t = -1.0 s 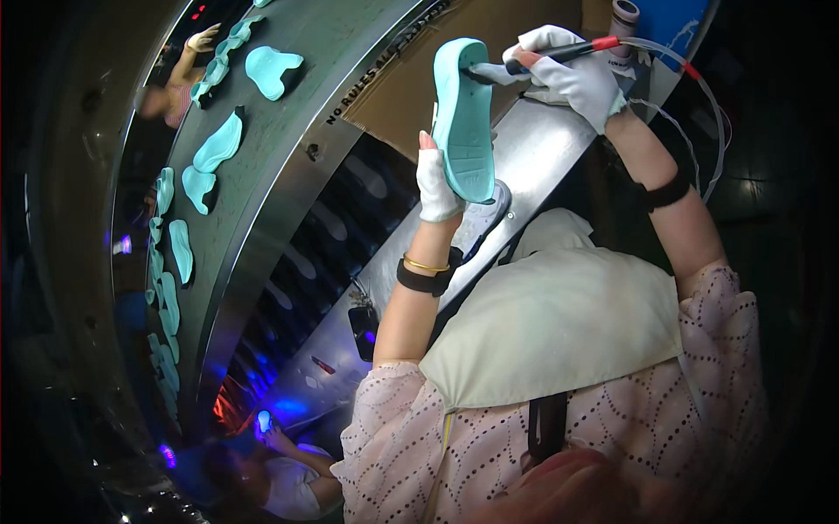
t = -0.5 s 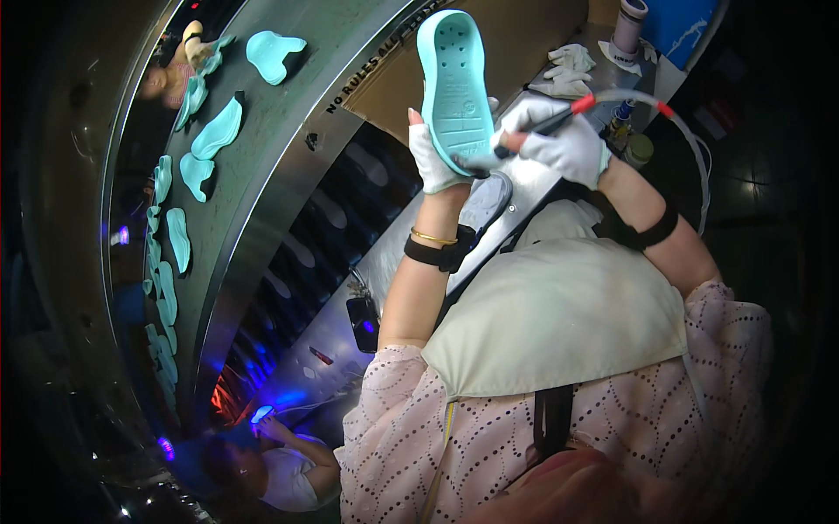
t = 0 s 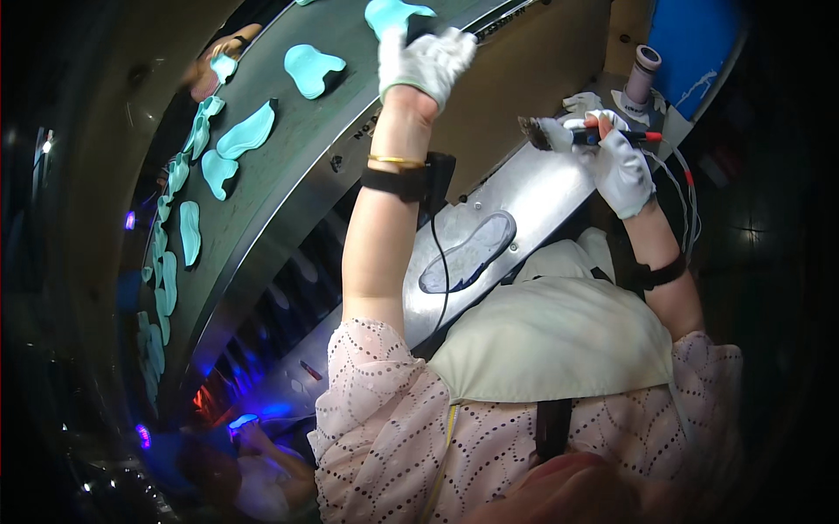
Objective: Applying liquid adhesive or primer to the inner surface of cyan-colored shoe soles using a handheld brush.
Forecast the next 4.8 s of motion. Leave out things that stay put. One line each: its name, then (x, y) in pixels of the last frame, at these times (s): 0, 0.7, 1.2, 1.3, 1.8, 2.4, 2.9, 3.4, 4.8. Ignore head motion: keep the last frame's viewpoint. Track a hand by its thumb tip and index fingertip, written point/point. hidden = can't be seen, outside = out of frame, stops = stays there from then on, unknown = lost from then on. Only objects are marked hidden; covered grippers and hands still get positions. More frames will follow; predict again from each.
cyan shoe sole: (311, 68) (303, 131) (501, 238) (507, 228) (489, 224) (462, 191) (454, 181) (482, 183) (515, 219)
black and red glue brush: (590, 136) (566, 137) (541, 173) (538, 163) (526, 213) (534, 218) (533, 201) (525, 207) (552, 163)
left hand: (394, 28)/(434, 23) (239, 167)/(251, 145) (435, 183)/(499, 171) (442, 181)/(501, 165) (430, 183)/(481, 166) (418, 207)/(477, 167) (402, 190)/(473, 158) (446, 157)/(488, 168) (468, 189)/(513, 184)
right hand: (607, 120)/(590, 121) (570, 141)/(559, 125) (533, 177)/(528, 163) (525, 169)/(523, 155) (515, 217)/(512, 209) (517, 227)/(518, 216) (516, 215)/(515, 208) (518, 229)/(513, 217) (530, 174)/(530, 166)

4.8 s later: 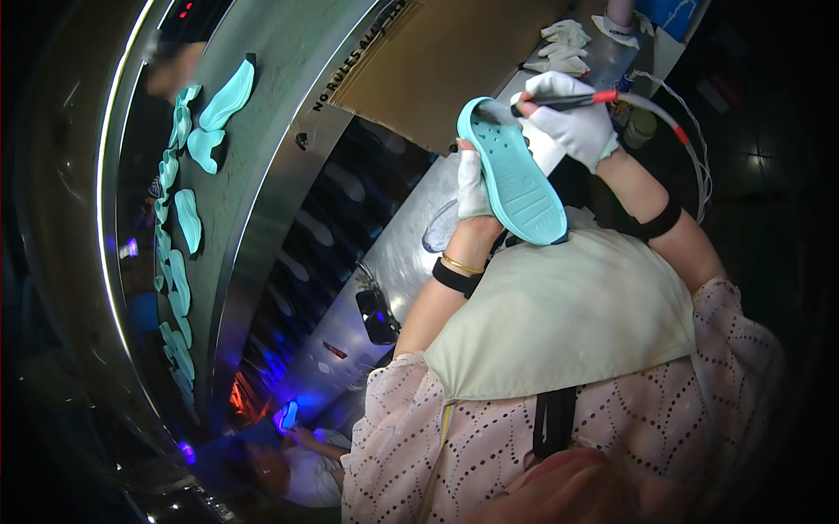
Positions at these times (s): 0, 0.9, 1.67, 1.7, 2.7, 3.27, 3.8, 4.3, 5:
cyan shoe sole: (513, 172) (461, 143) (440, 108) (440, 108) (462, 109) (466, 130) (462, 129) (435, 113) (442, 115)
black and red glue brush: (551, 102) (534, 147) (523, 147) (520, 144) (505, 140) (497, 141) (515, 106) (492, 115) (500, 48)
left hand: (454, 141)/(507, 128) (390, 138)/(448, 106) (392, 127)/(448, 90) (392, 127)/(449, 90) (409, 108)/(456, 103) (431, 107)/(462, 124) (421, 108)/(460, 121) (394, 134)/(437, 108) (394, 134)/(446, 102)
right hand: (525, 117)/(524, 107) (515, 159)/(512, 153) (501, 166)/(502, 155) (501, 163)/(502, 152) (492, 154)/(486, 141) (498, 170)/(482, 158) (511, 134)/(497, 120) (476, 122)/(473, 122) (482, 43)/(476, 46)

